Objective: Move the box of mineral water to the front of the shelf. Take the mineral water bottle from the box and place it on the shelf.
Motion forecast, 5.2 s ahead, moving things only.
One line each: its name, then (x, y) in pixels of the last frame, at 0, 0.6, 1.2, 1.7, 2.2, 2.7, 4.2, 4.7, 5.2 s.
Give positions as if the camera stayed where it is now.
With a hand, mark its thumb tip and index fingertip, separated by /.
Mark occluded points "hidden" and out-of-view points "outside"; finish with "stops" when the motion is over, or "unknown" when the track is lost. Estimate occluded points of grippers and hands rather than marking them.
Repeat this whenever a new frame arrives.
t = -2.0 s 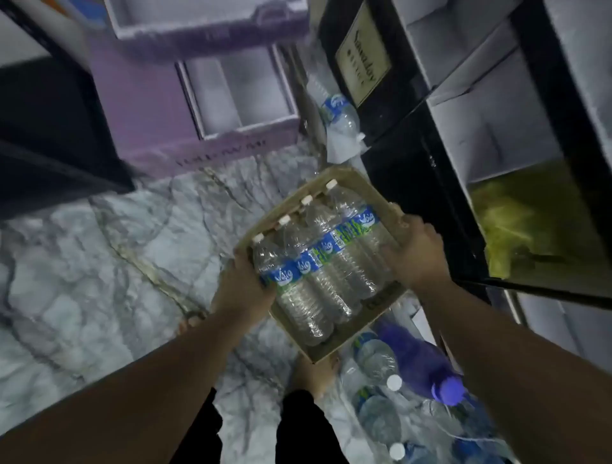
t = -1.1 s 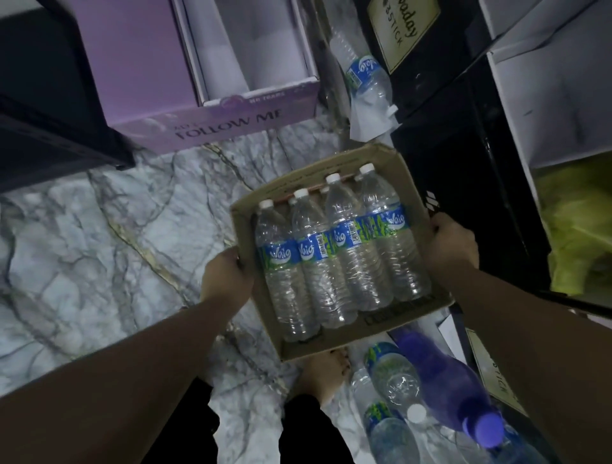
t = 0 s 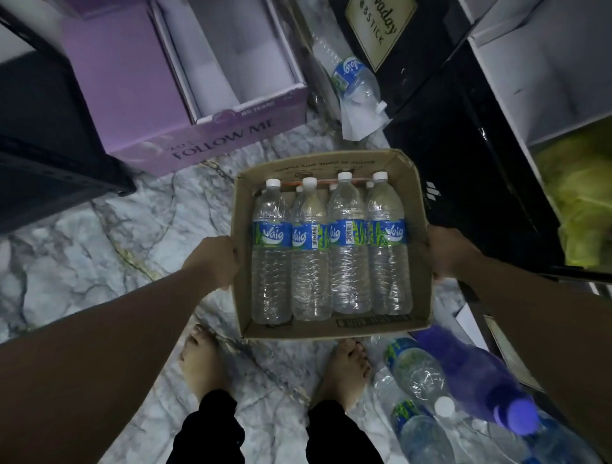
open cardboard box: (331, 245) (278, 275) (33, 357) outside outside (36, 303) (86, 303) stops
blue-label water bottle: (311, 251) (311, 251) (311, 251) (311, 251) (311, 251) (311, 251) (114, 305) (95, 308) outside
blue-label water bottle: (349, 244) (349, 244) (349, 244) (349, 244) (349, 244) (349, 244) (89, 294) (61, 304) outside
left hand: (228, 258)/(228, 264) (118, 305)/(102, 328) outside outside outside outside (4, 285)/(22, 273) outside outside
right hand: (417, 245)/(423, 250) (387, 272)/(408, 283) (42, 345)/(58, 333) outside outside (50, 289)/(47, 281) (10, 254)/(44, 251) outside outside

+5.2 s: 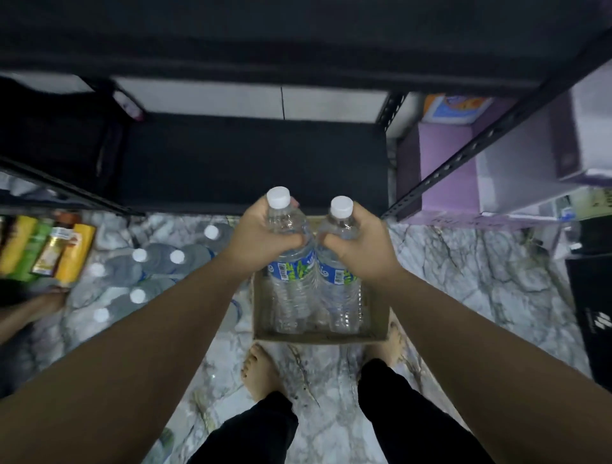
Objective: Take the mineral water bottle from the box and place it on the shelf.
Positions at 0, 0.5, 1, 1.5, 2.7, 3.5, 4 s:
blue-label water bottle: (290, 260) hidden hidden hidden hidden hidden outside
blue-label water bottle: (340, 266) hidden hidden hidden hidden hidden outside

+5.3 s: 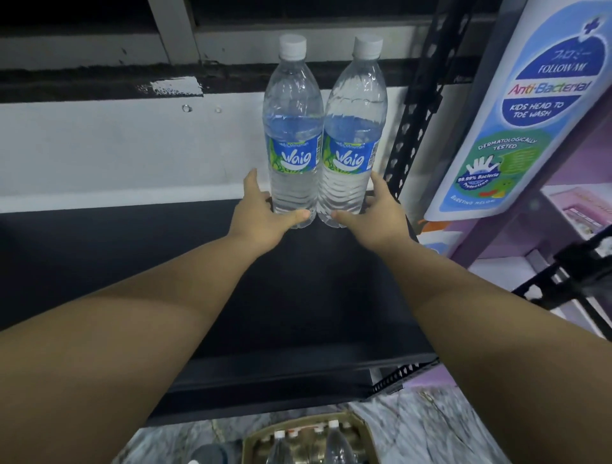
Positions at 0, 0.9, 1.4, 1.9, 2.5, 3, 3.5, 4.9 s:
blue-label water bottle: (294, 137) (291, 86) stops
blue-label water bottle: (352, 137) (356, 93) stops
blue-label water bottle: outside outside outside outside outside outside outside (285, 280)
blue-label water bottle: outside outside outside outside outside hidden outside (405, 304)
left hand: (309, 214)/(256, 167) outside/(285, 445) outside outside outside outside (314, 358)/(242, 300) (306, 316)/(257, 258)
right hand: (334, 213)/(363, 173) outside/(360, 456) outside/(352, 462) outside outside outside (324, 349)/(396, 287) (345, 323)/(390, 258)

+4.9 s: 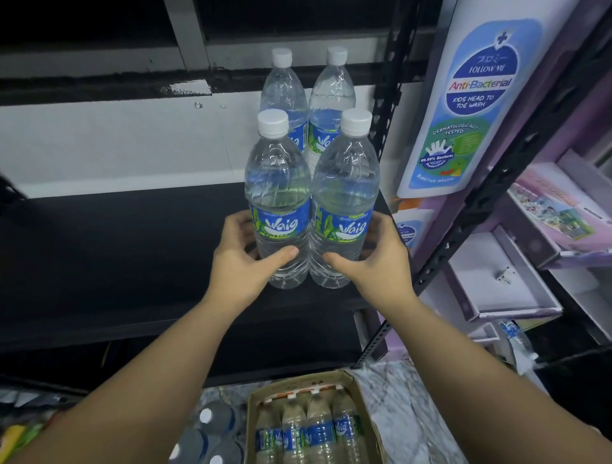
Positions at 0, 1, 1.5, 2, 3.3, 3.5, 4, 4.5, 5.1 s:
blue-label water bottle: (279, 203) (289, 167) (289, 163) (291, 154) stops
blue-label water bottle: (343, 202) (342, 169) (342, 163) (340, 157) stops
blue-label water bottle: (295, 432) (295, 432) (295, 432) (295, 432) (299, 450) (299, 451) (299, 451) (294, 461) outside
blue-label water bottle: (321, 429) (321, 429) (321, 429) (321, 429) (324, 448) (324, 449) (324, 446) (326, 448) (347, 463)
left hand: (296, 252)/(260, 213) (301, 208)/(278, 185) (304, 210)/(271, 190) (303, 318)/(296, 300) (306, 429)/(289, 408) (305, 432)/(291, 413) (307, 434)/(297, 412) (303, 459)/(292, 428) outside/(274, 408)
right hand: (324, 257)/(358, 211) (329, 211)/(349, 176) (328, 216)/(354, 175) (333, 309)/(344, 300) (310, 428)/(324, 401) (310, 428)/(325, 403) (308, 432)/(319, 408) (318, 449)/(321, 418) (324, 463)/(337, 386)

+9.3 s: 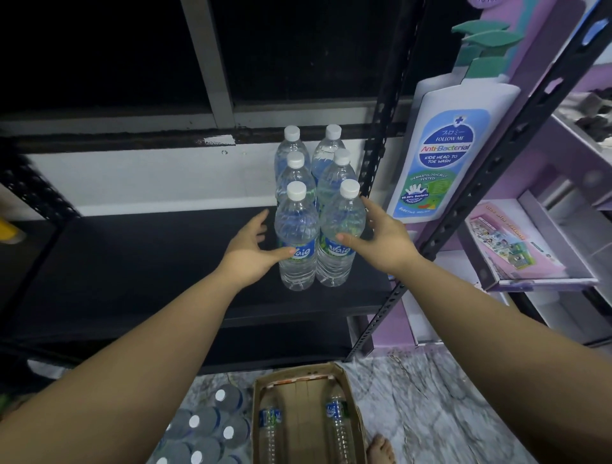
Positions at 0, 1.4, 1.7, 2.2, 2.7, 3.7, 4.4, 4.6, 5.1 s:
blue-label water bottle: (340, 234) hidden hidden hidden hidden (343, 222) stops
blue-label water bottle: (271, 427) (271, 427) (271, 427) (285, 426) (291, 429) outside (257, 403) (231, 369) (152, 264)
blue-label water bottle: (338, 422) (338, 422) (338, 422) (328, 420) (325, 426) (338, 457) (322, 368) (294, 340) (204, 248)
left hand: (295, 251)/(265, 209) (294, 433)/(282, 423) (287, 437)/(276, 433) (290, 437)/(279, 416) (300, 433)/(284, 420) outside/(284, 452) (277, 422)/(249, 374) (249, 387)/(222, 341) (168, 282)/(138, 249)
right hand: (338, 236)/(358, 197) (321, 419)/(337, 411) (322, 419)/(333, 414) (318, 426)/(336, 415) (312, 430)/(331, 422) outside/(339, 443) (310, 397)/(323, 357) (279, 368)/(297, 327) (181, 275)/(212, 240)

